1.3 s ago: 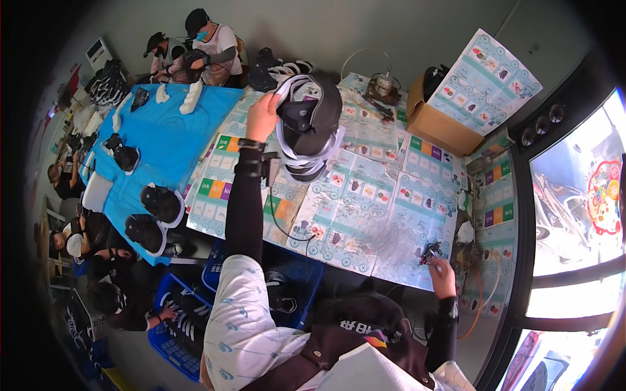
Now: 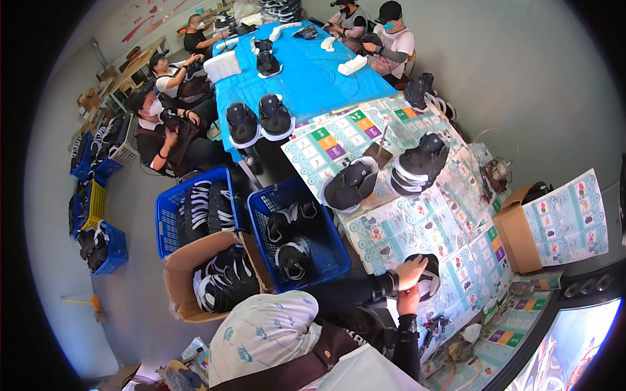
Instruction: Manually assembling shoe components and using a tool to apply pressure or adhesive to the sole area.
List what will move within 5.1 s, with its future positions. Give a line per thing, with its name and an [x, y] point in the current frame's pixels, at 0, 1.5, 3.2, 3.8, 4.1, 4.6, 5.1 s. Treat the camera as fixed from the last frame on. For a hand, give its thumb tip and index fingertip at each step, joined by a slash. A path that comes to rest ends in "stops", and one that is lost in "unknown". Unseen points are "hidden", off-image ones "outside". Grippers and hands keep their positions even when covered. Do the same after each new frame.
black shoe upper with white lining: [424, 277] [401, 293] [417, 279] [414, 279] [411, 276] stops
glue spray gun with hoses: [434, 326] [434, 326] [434, 326] [437, 325] [445, 326] [439, 317] [448, 316]
left hand: [418, 270]/[424, 256] [412, 266]/[407, 267] [412, 259]/[411, 252] [420, 264]/[409, 253] [416, 261]/[405, 250] [415, 259]/[406, 252] [413, 258]/[407, 258]
right hand: [402, 281]/[408, 275] [425, 290]/[428, 283] [408, 300]/[402, 298] [420, 332]/[434, 328] [431, 330]/[437, 324] [428, 317]/[427, 311] [433, 320]/[433, 315]

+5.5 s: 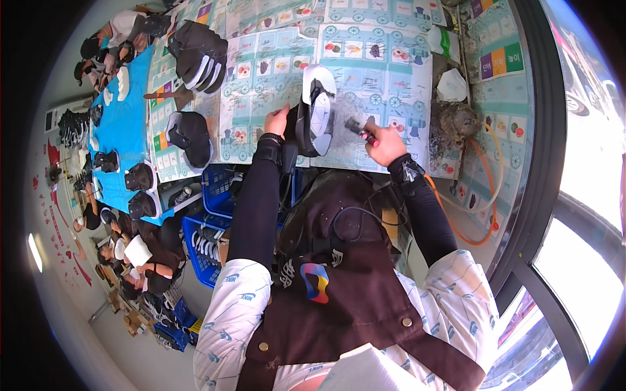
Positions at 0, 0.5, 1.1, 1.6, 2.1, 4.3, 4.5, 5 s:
black shoe upper with white lining: [312, 112] [310, 101] [308, 106] [308, 111] [305, 116] [307, 122] [304, 124] [304, 128]
left hand: [290, 102]/[291, 107] [282, 99]/[284, 96] [283, 104]/[283, 101] [283, 109]/[283, 105] [280, 117]/[279, 111] [286, 106]/[284, 104] [284, 107]/[279, 105] [282, 113]/[278, 107]
right hand: [371, 138]/[367, 132] [371, 147]/[365, 136] [353, 143]/[349, 137] [357, 148]/[354, 141] [358, 151]/[353, 145] [364, 138]/[360, 134] [360, 142]/[357, 139] [357, 149]/[355, 143]

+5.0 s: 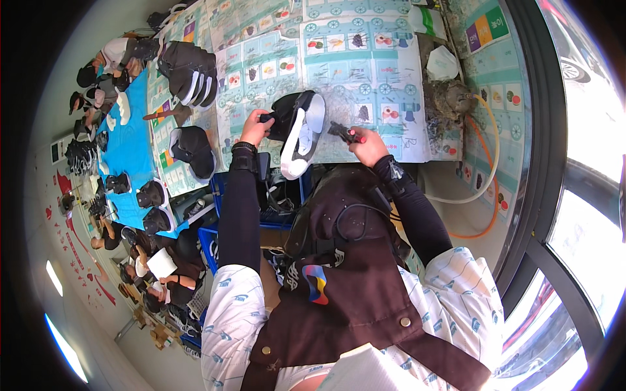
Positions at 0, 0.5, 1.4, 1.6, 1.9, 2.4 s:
black shoe upper with white lining: [298, 128] [295, 138] [300, 137] [298, 138] [294, 137] [286, 103]
glue spray gun with hoses: [345, 134] [339, 145] [341, 144] [335, 156] [336, 149] [384, 115]
left hand: [274, 117]/[270, 112] [271, 131]/[267, 124] [273, 129]/[269, 123] [272, 130]/[268, 124] [270, 129]/[266, 123] [263, 110]/[262, 104]
right hand: [351, 141]/[349, 136] [345, 145]/[342, 144] [347, 154]/[344, 148] [344, 164]/[340, 161] [345, 160]/[343, 155] [387, 133]/[381, 121]

